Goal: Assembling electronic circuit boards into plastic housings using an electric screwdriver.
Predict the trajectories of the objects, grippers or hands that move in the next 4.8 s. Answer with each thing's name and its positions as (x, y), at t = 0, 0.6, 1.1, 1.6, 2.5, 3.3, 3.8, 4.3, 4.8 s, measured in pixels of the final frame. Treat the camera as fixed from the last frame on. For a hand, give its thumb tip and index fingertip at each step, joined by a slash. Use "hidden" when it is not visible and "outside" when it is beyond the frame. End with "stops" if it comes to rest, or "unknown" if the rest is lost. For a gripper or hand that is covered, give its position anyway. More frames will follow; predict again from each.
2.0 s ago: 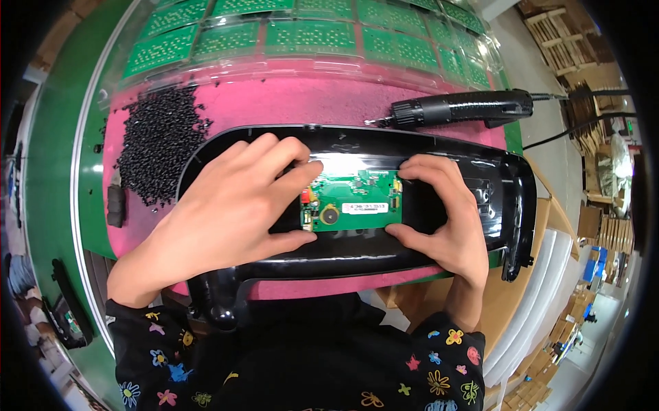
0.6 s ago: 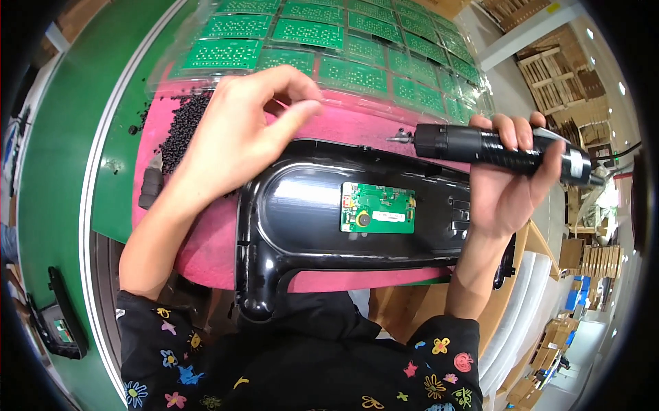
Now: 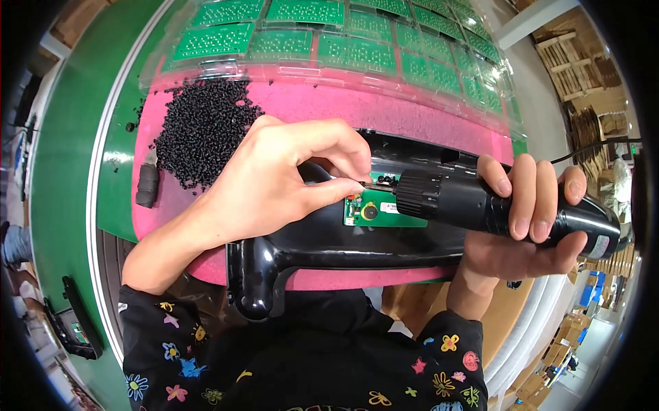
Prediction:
black electric screwdriver: (499, 210) (486, 218) (486, 224) (491, 234) (526, 206) (523, 199) (496, 240) (484, 228) (482, 198)
left hand: (353, 186)/(355, 166) (346, 187)/(348, 167) (358, 198)/(373, 176) (349, 204)/(359, 189) (354, 210)/(348, 198) (351, 213)/(347, 202) (362, 226)/(362, 203) (361, 199)/(355, 184) (354, 174)/(333, 170)
right hand: (583, 250)/(575, 197) (561, 291)/(568, 220) (559, 297)/(569, 227) (557, 301)/(572, 230) (568, 211)/(557, 166) (547, 196)/(535, 150) (573, 299)/(585, 250) (529, 307)/(555, 227) (499, 209)/(494, 142)

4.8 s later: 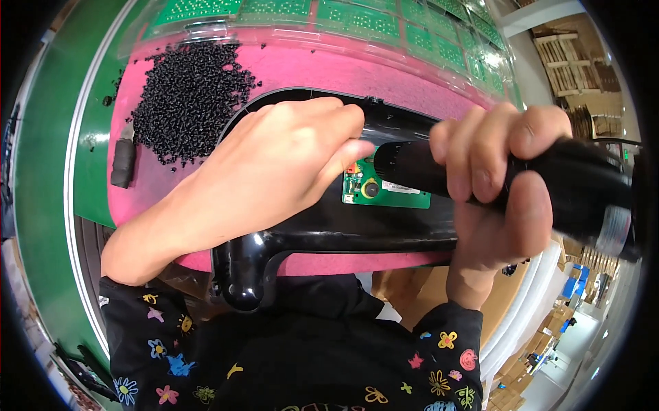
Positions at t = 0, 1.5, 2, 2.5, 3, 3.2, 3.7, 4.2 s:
black electric screwdriver: (505, 180) (508, 219) (509, 216) (499, 230) (512, 222) (508, 220) (545, 218) (544, 213)
left hand: (355, 146)/(332, 141) (363, 203)/(357, 179) (350, 155)/(363, 140) (345, 167)/(339, 154) (347, 191)/(345, 170) (355, 191)/(353, 167) (342, 176)/(358, 161) (331, 170)/(346, 156)
right hand: (536, 193)/(526, 120) (593, 281)/(599, 211) (530, 268)/(524, 174) (497, 305)/(502, 186) (575, 299)/(589, 212) (581, 307)/(603, 225) (583, 258)/(580, 197) (558, 267)/(556, 194)

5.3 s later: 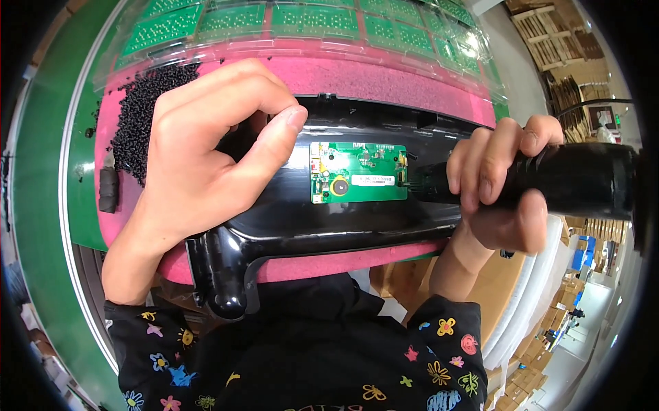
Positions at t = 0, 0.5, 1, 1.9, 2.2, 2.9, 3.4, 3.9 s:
black electric screwdriver: (530, 180) (535, 202) (531, 193) (527, 197) (523, 201) (519, 199) (519, 201) (512, 113)
black plastic housing: (355, 180) (355, 180) (355, 180) (355, 180) (355, 180) (355, 180) (355, 180) (369, 199)
green circuit board: (358, 173) (358, 173) (358, 173) (358, 173) (358, 173) (358, 173) (358, 173) (360, 193)
left hand: (282, 115)/(279, 121) (285, 120)/(282, 126) (285, 115)/(284, 113) (282, 123)/(305, 81) (283, 123)/(309, 81) (282, 129)/(305, 89) (284, 127)/(306, 87) (286, 135)/(290, 105)
right hand: (537, 206)/(528, 133) (507, 257)/(521, 163) (532, 250)/(530, 168) (534, 286)/(526, 185) (522, 301)/(521, 195) (532, 288)/(527, 186) (521, 292)/(522, 189) (542, 96)/(531, 90)

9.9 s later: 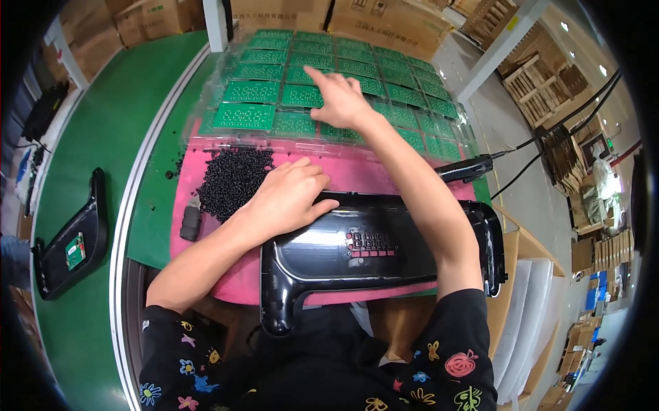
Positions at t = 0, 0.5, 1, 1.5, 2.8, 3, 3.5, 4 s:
black electric screwdriver: (461, 171) (461, 171) (461, 171) (461, 171) (461, 171) (461, 171) (456, 153) (442, 188)
green circuit board: (303, 97) (356, 101) (384, 260) (373, 253) (371, 239) stops
left hand: (332, 204)/(317, 190) (328, 164)/(299, 90) (340, 269)/(373, 223) (331, 269)/(351, 227) (332, 265)/(348, 216) (317, 198)/(322, 177) (278, 183)/(282, 175) (346, 213)/(355, 200)
right hand: (315, 110)/(312, 62) (339, 127)/(375, 44) (420, 249)/(424, 247) (401, 282)/(409, 240) (404, 265)/(408, 218) (464, 201)/(479, 172) (471, 141)/(483, 130) (490, 174)/(469, 159)

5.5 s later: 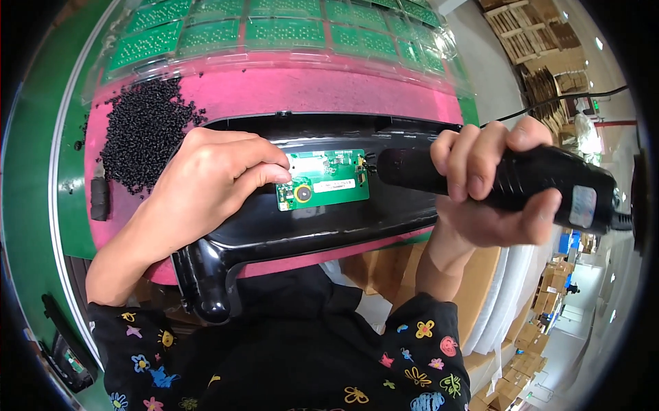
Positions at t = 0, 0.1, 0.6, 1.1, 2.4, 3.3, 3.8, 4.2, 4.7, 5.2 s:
black electric screwdriver: (494, 178) (489, 170) (477, 166) (476, 136) (413, 197) (372, 116) (402, 117) (370, 250) (390, 227) (290, 234)
left hand: (279, 171)/(280, 162) (284, 171)/(274, 166) (289, 199)/(289, 180) (285, 200)/(278, 186) (282, 172)/(285, 157) (269, 163)/(270, 150) (273, 165)/(271, 156) (285, 176)/(284, 161) (284, 160)/(287, 143) (280, 158)/(259, 157)
right hand: (564, 219)/(526, 131) (552, 190)/(511, 116) (549, 189)/(489, 116) (506, 135)/(441, 76) (601, 280)/(522, 76) (391, 114)/(339, 54) (401, 120)/(318, 71) (574, 355)/(576, 188) (516, 277)/(405, 137) (452, 371)/(378, 167)

